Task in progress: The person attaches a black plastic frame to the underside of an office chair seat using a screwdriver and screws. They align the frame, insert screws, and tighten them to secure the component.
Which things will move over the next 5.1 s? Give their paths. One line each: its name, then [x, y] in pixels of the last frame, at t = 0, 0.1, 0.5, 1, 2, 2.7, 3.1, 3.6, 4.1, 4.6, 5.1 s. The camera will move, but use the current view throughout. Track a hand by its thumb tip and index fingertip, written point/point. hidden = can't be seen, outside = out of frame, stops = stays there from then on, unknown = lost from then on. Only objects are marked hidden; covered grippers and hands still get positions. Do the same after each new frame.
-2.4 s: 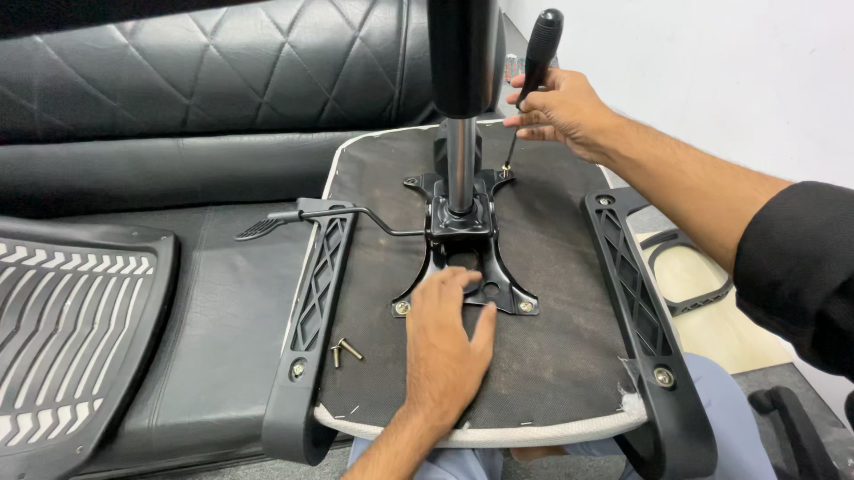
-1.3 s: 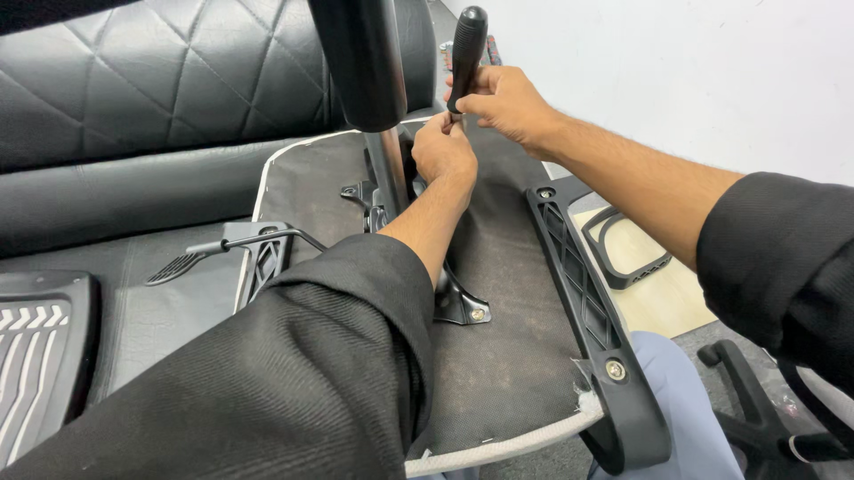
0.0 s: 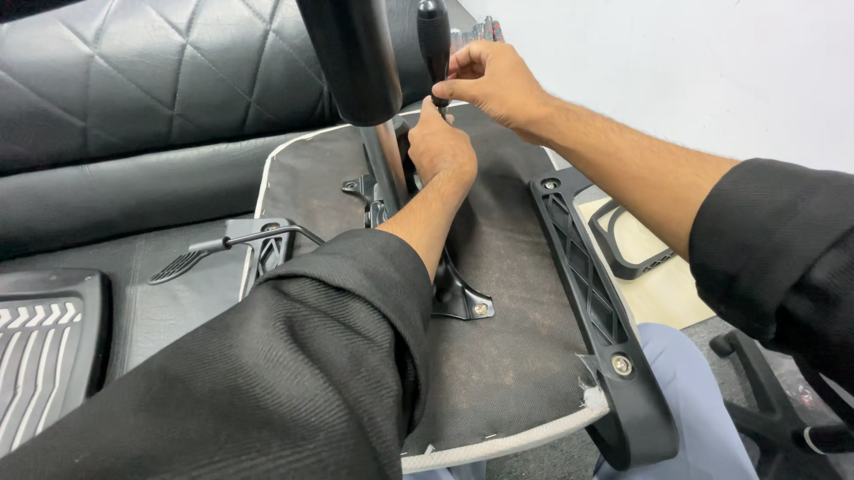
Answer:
black-handled screwdriver: [436, 69] [440, 69] [454, 66] [458, 70] [450, 72] [451, 71] [454, 69] [449, 73] [448, 74] [447, 71] [455, 70]
left hand: [446, 121]/[436, 102] [450, 130]/[439, 100] [456, 111]/[446, 118] [453, 112]/[451, 109] [450, 112]/[445, 103] [456, 106]/[440, 108] [459, 106]/[437, 93] [452, 103]/[438, 94] [458, 102]/[433, 84] [461, 103]/[441, 86] [458, 100]/[440, 89]
right hand: [438, 91]/[444, 72] [443, 92]/[435, 62] [437, 96]/[445, 89] [440, 94]/[447, 83] [441, 92]/[443, 85] [442, 91]/[445, 78] [438, 85]/[447, 75] [444, 90]/[446, 85] [446, 88]/[447, 79] [445, 92]/[451, 80] [442, 97]/[445, 83]

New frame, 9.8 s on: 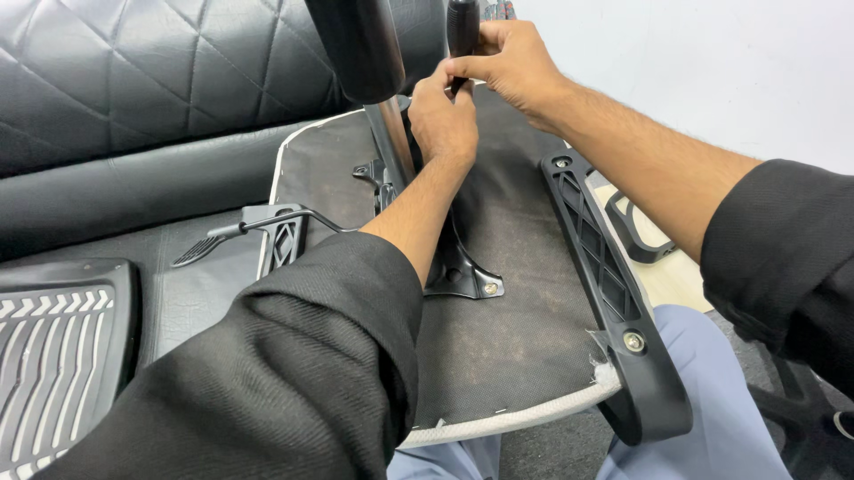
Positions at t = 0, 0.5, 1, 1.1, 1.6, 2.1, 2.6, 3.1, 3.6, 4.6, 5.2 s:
left hand: [469, 81]/[455, 68] [462, 84]/[442, 62] [465, 83]/[446, 52] [471, 82]/[439, 57] [466, 83]/[446, 57] [467, 78]/[456, 64] [462, 79]/[451, 67] [469, 89]/[446, 84] [470, 89]/[442, 87] [473, 86]/[449, 84] [476, 86]/[451, 85]
right hand: [447, 70]/[454, 59] [457, 69]/[449, 50] [461, 67]/[453, 46] [458, 70]/[458, 51] [464, 62]/[463, 49] [461, 66]/[460, 51] [461, 65]/[455, 48] [448, 75]/[455, 60] [446, 77]/[454, 66] [452, 78]/[460, 62] [459, 84]/[454, 72]

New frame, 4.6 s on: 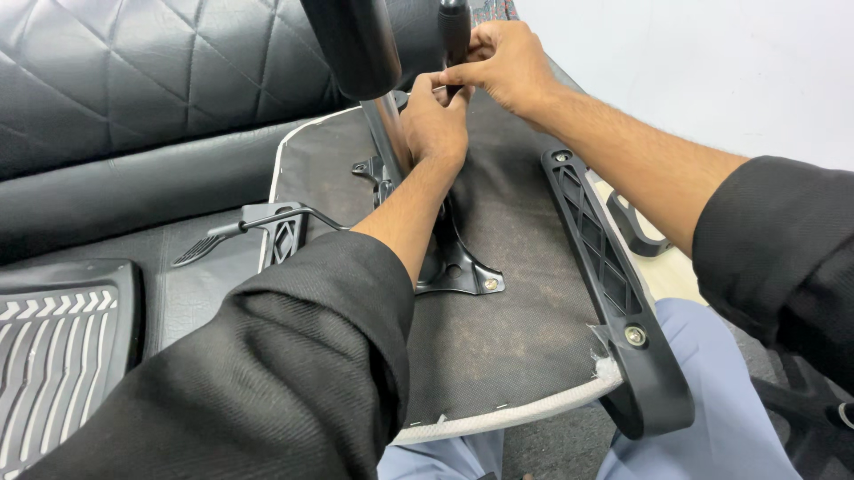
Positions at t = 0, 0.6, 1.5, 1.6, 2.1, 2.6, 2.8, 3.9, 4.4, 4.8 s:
black-handled screwdriver: [454, 51] [459, 53] [466, 49] [465, 50] [462, 51] [530, 71] [564, 149] [581, 199] [576, 168] [567, 157]
office chair seat with armrests and gas lift: [455, 255] [455, 255] [455, 255] [455, 255] [455, 255] [455, 255] [455, 255] [446, 250] [434, 226] [436, 209]
left hand: [470, 85]/[445, 83] [472, 85]/[448, 84] [469, 87]/[456, 84] [469, 89]/[456, 84] [467, 88]/[455, 79] [444, 151]/[454, 144] [320, 213]/[328, 205] [317, 294]/[331, 316] [312, 265]/[334, 292] [298, 237]/[327, 263]
right hand: [448, 77]/[456, 61] [455, 83]/[450, 71] [453, 75]/[480, 71] [452, 76]/[479, 70] [448, 74]/[477, 63] [515, 55]/[519, 65] [533, 172]/[558, 180] [581, 220]/[597, 202] [575, 193]/[594, 185] [569, 183]/[585, 170]

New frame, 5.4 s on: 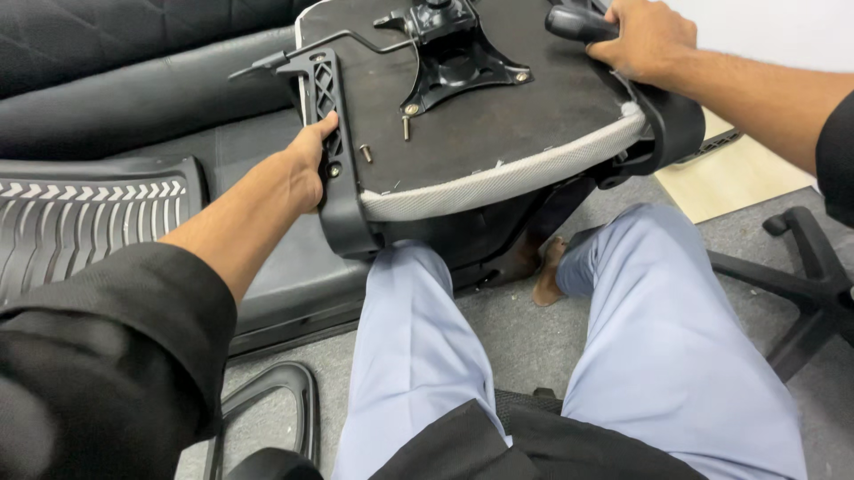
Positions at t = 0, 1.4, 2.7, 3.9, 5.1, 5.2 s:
black-handled screwdriver: [590, 27] [577, 164] [589, 196] [590, 209] [602, 226] [602, 228]
office chair seat with armrests and gas lift: [460, 87] [502, 73] [523, 86] [527, 75] stops
brass screw: [406, 128] [406, 128] [406, 128] [406, 128] [532, 129] [543, 129]
left hand: [336, 111]/[354, 140] [507, 123]/[560, 148] [498, 148]/[498, 178] [494, 161]/[482, 192] [548, 150]/[525, 142] [544, 145]/[526, 140]
right hand: [592, 52]/[612, 28] [562, 193]/[559, 179] [581, 221]/[572, 169] [580, 234]/[568, 184] [617, 245]/[572, 199] [618, 245]/[573, 199]

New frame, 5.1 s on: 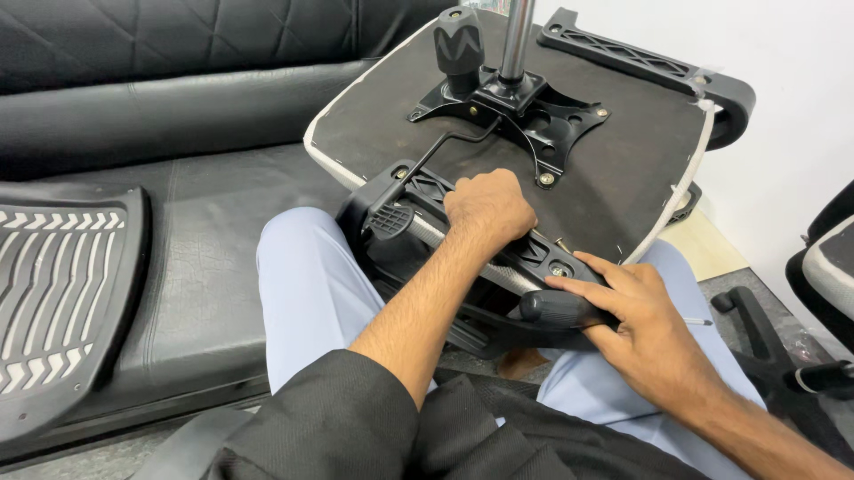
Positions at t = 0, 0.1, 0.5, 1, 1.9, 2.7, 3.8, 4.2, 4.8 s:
black-handled screwdriver: [574, 311] [573, 312] [584, 309] [601, 282] [547, 231] [547, 230] [507, 170] [492, 188] [494, 189]
brass screw: [536, 231] [534, 229] [515, 226] [471, 143] [418, 97] [421, 99] [425, 98] stops
left hand: [528, 222]/[506, 209] [524, 217]/[507, 207] [518, 200]/[513, 206] [484, 124]/[488, 126] [411, 113]/[408, 99] [416, 114]/[413, 103] [422, 111]/[407, 110] [425, 115]/[416, 101] [430, 109]/[413, 108]
right hand: [586, 331]/[548, 280] [587, 331]/[549, 280] [578, 332]/[549, 286] [574, 301]/[575, 284] [533, 242]/[546, 249] [537, 244]/[542, 247] [490, 188]/[514, 194] [480, 200]/[503, 208] [482, 199]/[500, 208]

